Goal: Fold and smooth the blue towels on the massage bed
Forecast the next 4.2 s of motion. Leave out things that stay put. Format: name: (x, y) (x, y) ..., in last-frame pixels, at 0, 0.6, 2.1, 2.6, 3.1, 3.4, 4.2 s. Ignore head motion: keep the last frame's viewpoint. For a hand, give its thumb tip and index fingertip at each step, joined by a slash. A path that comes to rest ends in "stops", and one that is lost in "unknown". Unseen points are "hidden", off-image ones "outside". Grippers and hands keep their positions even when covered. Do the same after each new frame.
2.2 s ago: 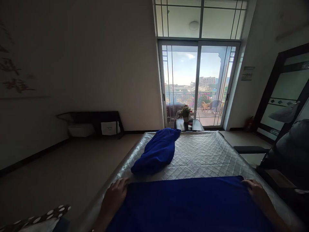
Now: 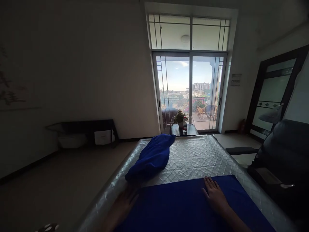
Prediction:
left hand: (134, 195)/(139, 186) (192, 195)/(188, 182) (137, 192)/(140, 187) (136, 194)/(141, 186) (137, 189)/(136, 183) (161, 194)/(162, 187) (149, 193)/(151, 185)
right hand: (202, 188)/(202, 178) (202, 188)/(203, 178) (229, 183)/(228, 176) (229, 182)/(228, 175) (230, 181)/(229, 175) (207, 188)/(204, 179) (216, 186)/(216, 177)

